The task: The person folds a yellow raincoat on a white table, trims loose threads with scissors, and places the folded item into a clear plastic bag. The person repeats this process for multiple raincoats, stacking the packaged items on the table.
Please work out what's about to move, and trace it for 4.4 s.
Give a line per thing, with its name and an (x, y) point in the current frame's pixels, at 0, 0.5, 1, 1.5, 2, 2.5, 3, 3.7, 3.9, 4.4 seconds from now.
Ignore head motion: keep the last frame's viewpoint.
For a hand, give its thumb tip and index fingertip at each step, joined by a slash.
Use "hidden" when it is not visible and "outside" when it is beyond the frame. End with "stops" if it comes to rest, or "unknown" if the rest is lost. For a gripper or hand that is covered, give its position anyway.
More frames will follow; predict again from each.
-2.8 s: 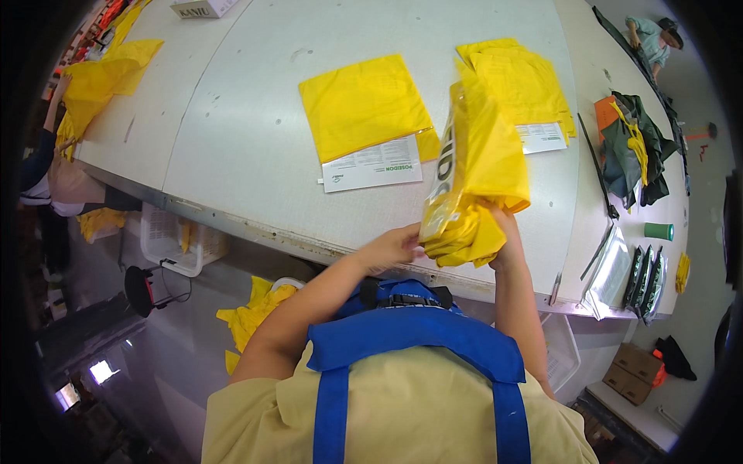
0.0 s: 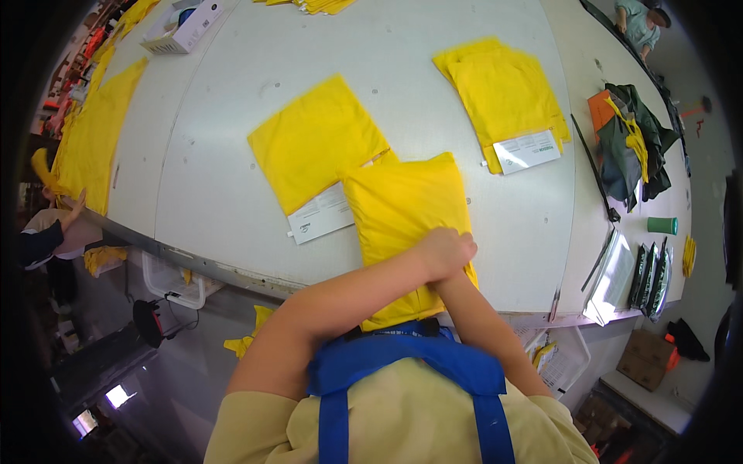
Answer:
yellow pouch with folded raincoat inside: (409, 226) (424, 224) (404, 219) (409, 238) (440, 262) (452, 275) (460, 277) (462, 284) (464, 288) (450, 289)
left hand: (460, 260)/(462, 257) (386, 269)/(372, 241) (377, 281)/(374, 237) (371, 293)/(370, 255) (409, 233)/(388, 208) (434, 264)/(427, 244) (447, 269)/(438, 244) (455, 268)/(455, 266) (438, 267)/(441, 263) (433, 239)/(430, 236)

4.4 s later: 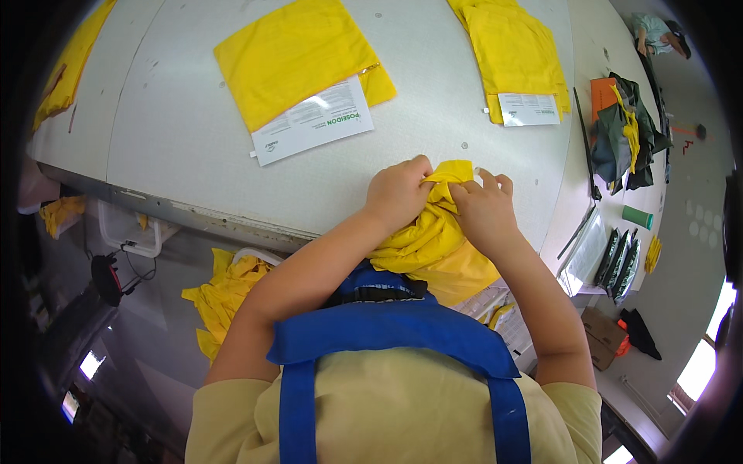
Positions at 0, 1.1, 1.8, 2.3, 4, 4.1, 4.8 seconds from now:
yellow pouch with folded raincoat inside: (441, 238) (425, 215) (442, 178) (423, 183) (409, 188) (408, 188) (402, 196)
left hand: (428, 179)/(425, 176) (362, 200)/(362, 198) (390, 207)/(386, 200) (360, 201)/(362, 191) (323, 236)/(326, 232) (321, 236)/(324, 232) (327, 241)/(328, 237)
right hand: (455, 203)/(459, 189) (426, 191)/(442, 164) (425, 213)/(427, 191) (423, 201)/(424, 182) (353, 234)/(348, 212) (352, 236)/(347, 214) (340, 230)/(343, 214)

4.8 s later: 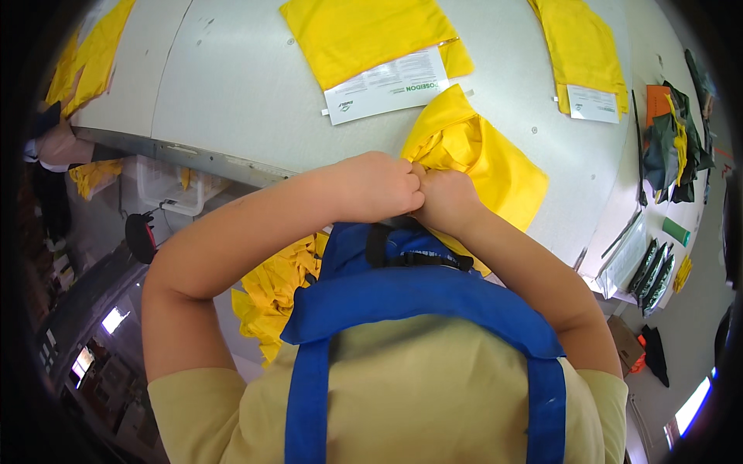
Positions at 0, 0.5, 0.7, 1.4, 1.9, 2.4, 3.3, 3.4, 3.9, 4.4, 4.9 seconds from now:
yellow pouch with folded raincoat inside: (478, 172) (463, 183) (466, 183) (483, 145) (520, 178) (503, 157) (499, 170) stops
left hand: (400, 207)/(401, 204) (414, 143)/(407, 114) (437, 161)/(436, 135) (424, 152)/(410, 122) (441, 170)/(427, 162) (442, 146)/(433, 124) (449, 152)/(443, 125) (449, 157)/(442, 126) (438, 145)/(435, 129) (449, 146)/(443, 130) (457, 151)/(453, 134)
right hand: (411, 198)/(414, 182) (459, 122)/(475, 95) (472, 149)/(479, 121) (483, 185)/(497, 160) (594, 168)/(566, 187) (479, 140)/(485, 120) (464, 150)/(471, 127) (466, 155)/(473, 123) (445, 162)/(460, 124) (446, 156)/(459, 122) (435, 182)/(443, 146)

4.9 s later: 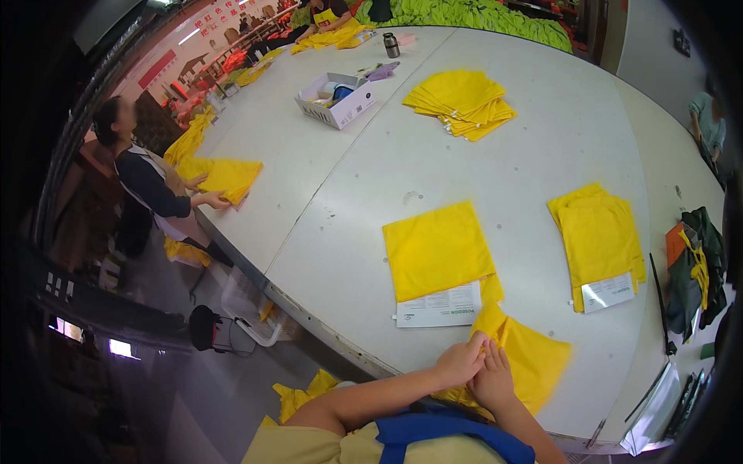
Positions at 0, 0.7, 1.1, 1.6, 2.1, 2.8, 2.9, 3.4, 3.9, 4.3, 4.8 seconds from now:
yellow pouch with folded raincoat inside: (513, 364) (510, 365) (515, 367) (512, 366) (512, 369) (514, 364) (517, 361) (522, 365) (542, 382) outside hidden
left hand: (482, 355)/(482, 343) (475, 361)/(467, 358) (488, 370)/(486, 367) (484, 361)/(481, 358) (481, 359)/(478, 356) (469, 378)/(463, 343) (473, 376)/(467, 341) (506, 371)/(509, 332) (521, 354)/(521, 341) outside/(563, 450) (400, 413)/(405, 414)
right hand: (464, 376)/(474, 351) (472, 381)/(491, 347) (490, 372)/(495, 364) (492, 381)/(500, 378) (465, 403)/(465, 399) (504, 322)/(508, 320) (508, 321)/(512, 317) (529, 366)/(552, 346) (498, 387)/(546, 372) unknown

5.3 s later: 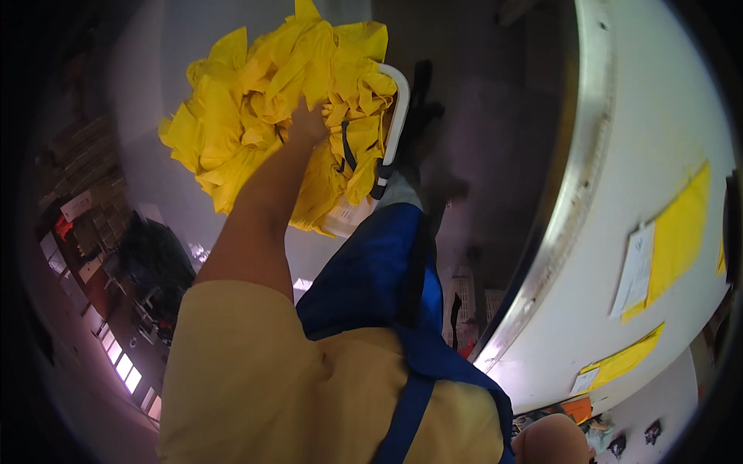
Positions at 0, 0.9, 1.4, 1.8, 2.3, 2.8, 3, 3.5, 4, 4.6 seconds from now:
yellow hooded raincoat: (316, 70) (291, 119) hidden outside outside hidden (624, 460) (642, 355) (625, 408) (607, 416)
left hand: (328, 131)/(320, 101) (258, 180)/(262, 163) outside (253, 385)/(249, 296) (102, 174)/(148, 90) unknown
right hand: (505, 341)/(509, 337) (430, 390)/(448, 375) outside outside outside outside (573, 457)/outside (547, 396)/(566, 410) (533, 457)/(553, 424) (510, 432)/(522, 432)

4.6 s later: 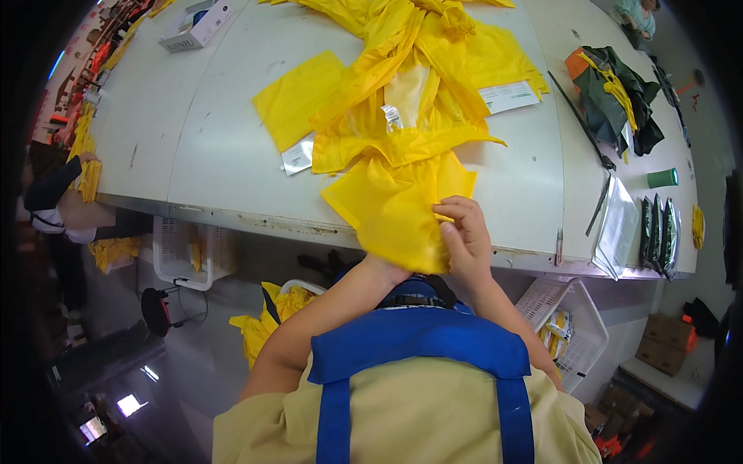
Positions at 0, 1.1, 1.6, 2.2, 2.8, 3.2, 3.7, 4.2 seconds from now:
yellow hooded raincoat: (406, 110) (413, 131) (438, 149) (441, 161) (436, 160) (438, 155) (434, 152) (442, 151)
left hand: (410, 209)/(431, 199) (414, 252)/(412, 218) (366, 248)/(361, 243) (374, 217)/(359, 213) (362, 231)/(348, 218) (378, 236)/(365, 207) (447, 244)/(457, 218) (433, 236)/(453, 198)
right hand: (444, 225)/(443, 211) (495, 212)/(492, 200) (538, 212)/(535, 207) (467, 291)/(464, 278) (444, 187)/(445, 177) (438, 195)/(437, 179) (484, 158)/(493, 144) (478, 231)/(473, 213)

